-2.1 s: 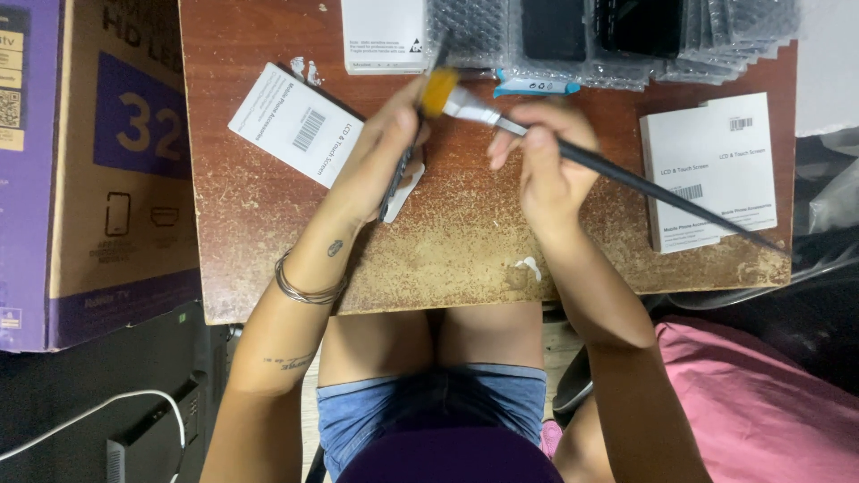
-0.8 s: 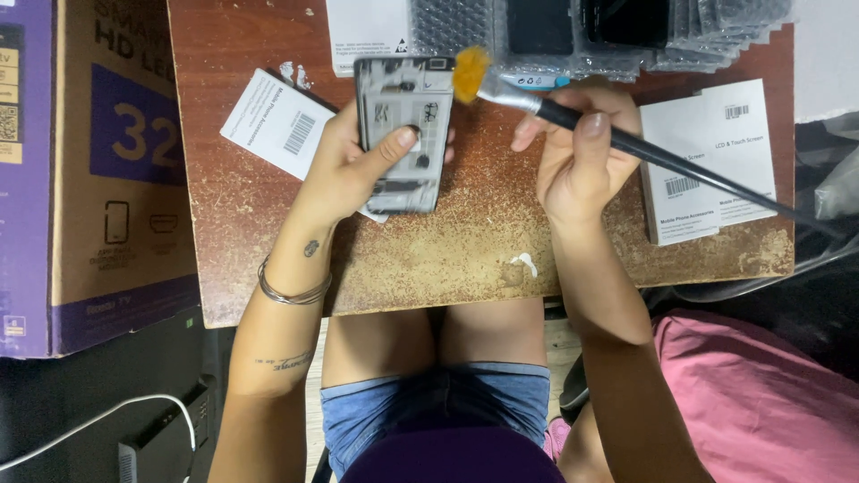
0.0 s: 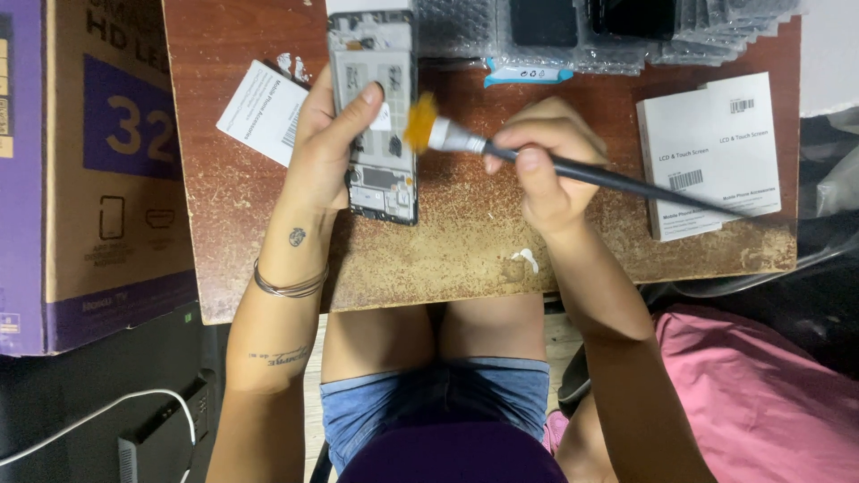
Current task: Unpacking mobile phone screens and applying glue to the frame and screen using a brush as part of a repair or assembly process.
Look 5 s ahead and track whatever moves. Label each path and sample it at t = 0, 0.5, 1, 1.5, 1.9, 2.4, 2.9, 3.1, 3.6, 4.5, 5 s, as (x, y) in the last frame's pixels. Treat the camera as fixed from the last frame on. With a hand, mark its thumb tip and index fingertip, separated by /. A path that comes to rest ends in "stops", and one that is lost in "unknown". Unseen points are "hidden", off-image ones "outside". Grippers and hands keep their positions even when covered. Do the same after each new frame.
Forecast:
phone screen with frame: (376, 118) (320, 90) (305, 89) (303, 86) (327, 92) (336, 90) (371, 107) (368, 105) (411, 123) (393, 120) (368, 112)
long black brush with yellow bristles: (591, 174) (481, 246) (515, 251) (517, 234) (520, 234) (566, 201) (552, 196) (559, 197) (539, 230) (510, 233) (554, 229)
left hand: (378, 95)/(380, 65) (292, 65)/(287, 50) (218, 75)/(310, 16) (207, 91)/(308, 11) (252, 105)/(349, 42) (260, 104)/(357, 43) (334, 143)/(371, 67) (327, 137)/(364, 66) (365, 122)/(424, 89) (335, 123)/(435, 93) (302, 123)/(406, 76)
right hand: (528, 152)/(499, 145) (429, 221)/(422, 203) (437, 198)/(430, 180) (444, 191)/(437, 178) (440, 197)/(432, 182) (454, 163)/(442, 160) (478, 144)/(469, 134) (472, 157)/(459, 158) (468, 197)/(457, 159) (449, 213)/(439, 176) (456, 185)/(443, 184)

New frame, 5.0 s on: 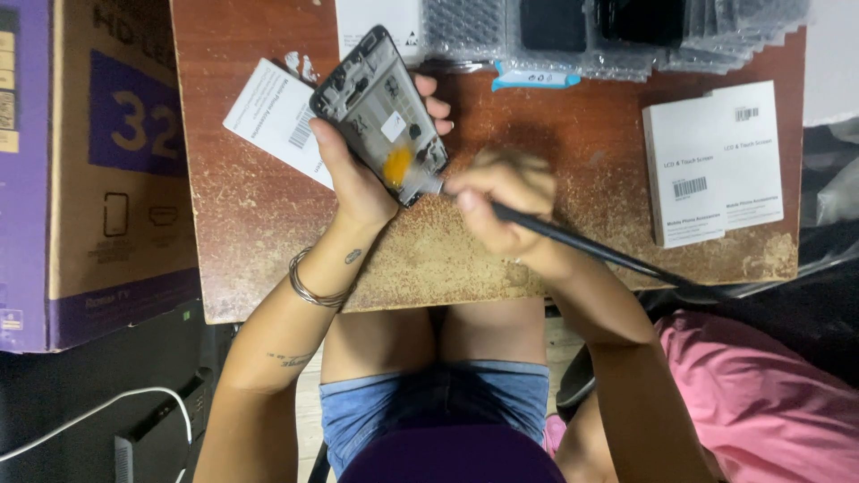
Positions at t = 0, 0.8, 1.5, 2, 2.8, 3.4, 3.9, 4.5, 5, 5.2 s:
phone screen with frame: (380, 117) (416, 132) (379, 128) (439, 175) (385, 132) (411, 127) (415, 190) (419, 142) (438, 143) (442, 142)
long black brush with yellow bristles: (564, 237) (569, 189) (549, 240) (567, 215) (527, 163) (517, 175) (526, 180) (544, 165) (527, 174) (527, 175)
left hand: (314, 127)/(418, 81) (373, 163)/(427, 96) (307, 108)/(431, 99) (393, 129)/(476, 159) (302, 105)/(424, 93) (294, 87)/(412, 68) (372, 152)/(454, 191) (377, 188)/(443, 134) (411, 196)/(452, 121) (424, 192)/(455, 120)
right hand: (467, 192)/(453, 190) (538, 147)/(524, 131) (470, 205)/(468, 205) (497, 190)/(483, 193) (479, 203)/(504, 171) (456, 194)/(511, 132) (477, 192)/(507, 155) (499, 149)/(532, 112) (488, 154)/(508, 125) (484, 154)/(505, 127)

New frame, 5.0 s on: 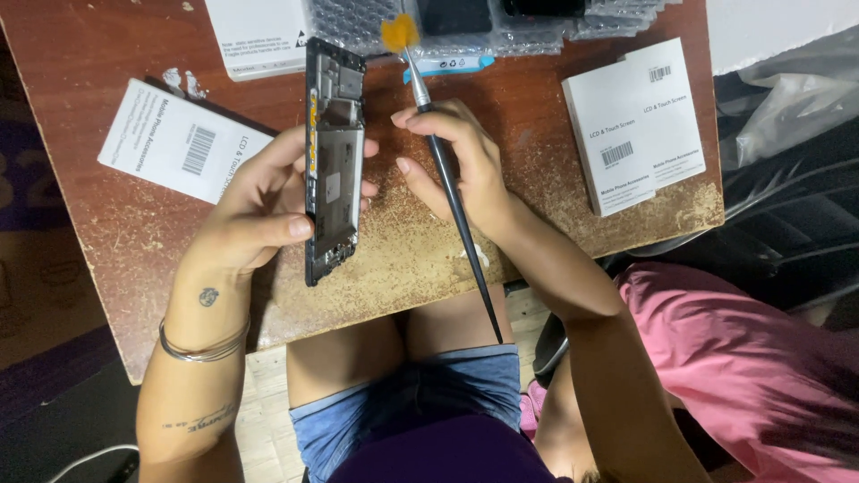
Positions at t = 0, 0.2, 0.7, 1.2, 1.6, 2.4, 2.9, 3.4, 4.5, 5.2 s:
phone screen with frame: (334, 161) (340, 157) (349, 160) (353, 161) (357, 160) (357, 161) (363, 162) (348, 180) (330, 173) (348, 192)
long black brush with yellow bristles: (444, 174) (444, 175) (441, 178) (439, 173) (437, 172) (438, 176) (443, 181) (413, 200) (496, 227) (443, 215)
left hand: (308, 227)/(350, 131) (325, 218)/(354, 130) (343, 224)/(354, 120) (347, 225)/(357, 124) (353, 225)/(360, 122) (353, 223)/(357, 123) (361, 222)/(363, 125) (299, 142)/(340, 109) (324, 159)/(324, 124) (309, 144)/(343, 120)
right hand: (401, 158)/(413, 126) (397, 158)/(410, 129) (395, 159)/(405, 130) (397, 156)/(406, 128) (396, 157)/(405, 130) (398, 159)/(407, 131) (398, 166)/(406, 137) (377, 221)/(376, 160) (464, 215)/(429, 179) (400, 202)/(388, 173)

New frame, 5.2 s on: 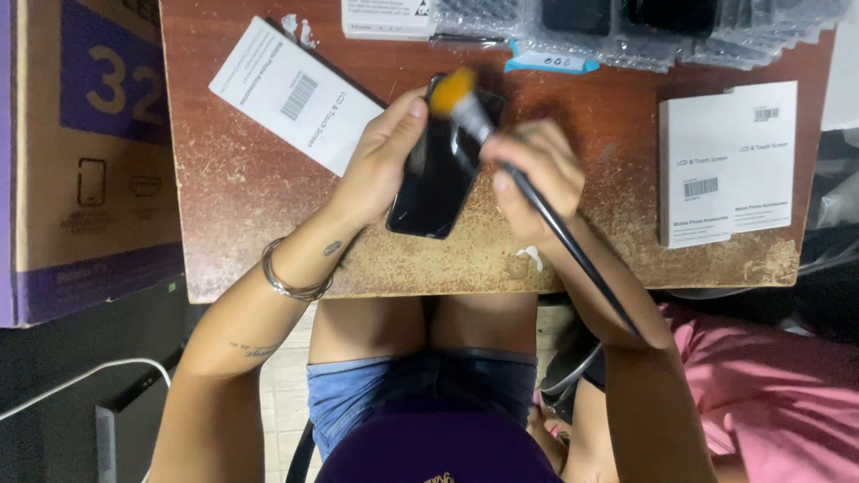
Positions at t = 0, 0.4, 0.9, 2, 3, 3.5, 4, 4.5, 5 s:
phone screen with frame: (440, 161) (438, 159) (440, 162) (433, 152) (435, 146) (402, 119) (385, 99) (271, 77) (257, 74)
long black brush with yellow bristles: (537, 201) (542, 233) (545, 226) (602, 243) (549, 246) (633, 273) (557, 186) (585, 104) (453, 80)
left hand: (419, 105)/(451, 90) (406, 102)/(447, 93) (408, 102)/(448, 96) (393, 98)/(425, 95) (395, 97)/(421, 92) (355, 70)/(356, 112) (329, 59)/(336, 97) (145, 21)/outside (120, 21)/(167, 1)
right hand: (500, 179)/(490, 149) (489, 206)/(463, 184) (487, 189)/(465, 170) (521, 201)/(503, 192) (479, 210)/(464, 206) (521, 216)/(506, 220) (518, 167)/(512, 146) (561, 133)/(561, 54) (568, 74)/(562, 121)

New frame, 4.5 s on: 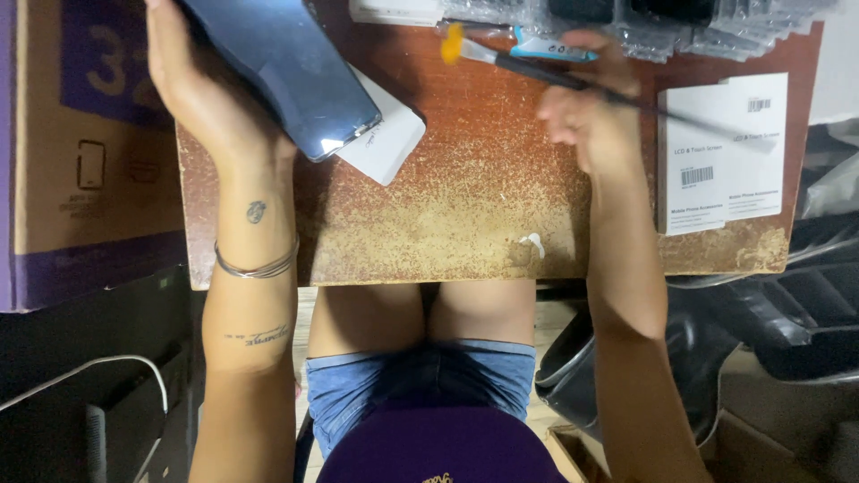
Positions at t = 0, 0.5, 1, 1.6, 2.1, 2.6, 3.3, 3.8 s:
phone screen with frame: (282, 60) (268, 57) (454, 148) (534, 96) (545, 93) (582, 88) (416, 28) (400, 145)
long black brush with yellow bristles: (591, 90) (460, 66) stops
white LCD screen box: (356, 123) (356, 123) (356, 123) (310, 95) (379, 147) (422, 141) (375, 111) (385, 151)
left hand: outside outside (422, 88)/(453, 82) (353, 196)/(428, 122) (439, 192)/(448, 90) (481, 215)/(453, 82) (413, 193)/(307, 37) (412, 228)/(334, 78)
right hand: (564, 122)/(564, 43) (571, 64)/(564, 111) (503, 142)/(486, 167) (585, 81)/(575, 124) (601, 91)/(582, 125) (639, 100)/(609, 136) (433, 114)/(448, 105) (396, 233)/(401, 82)

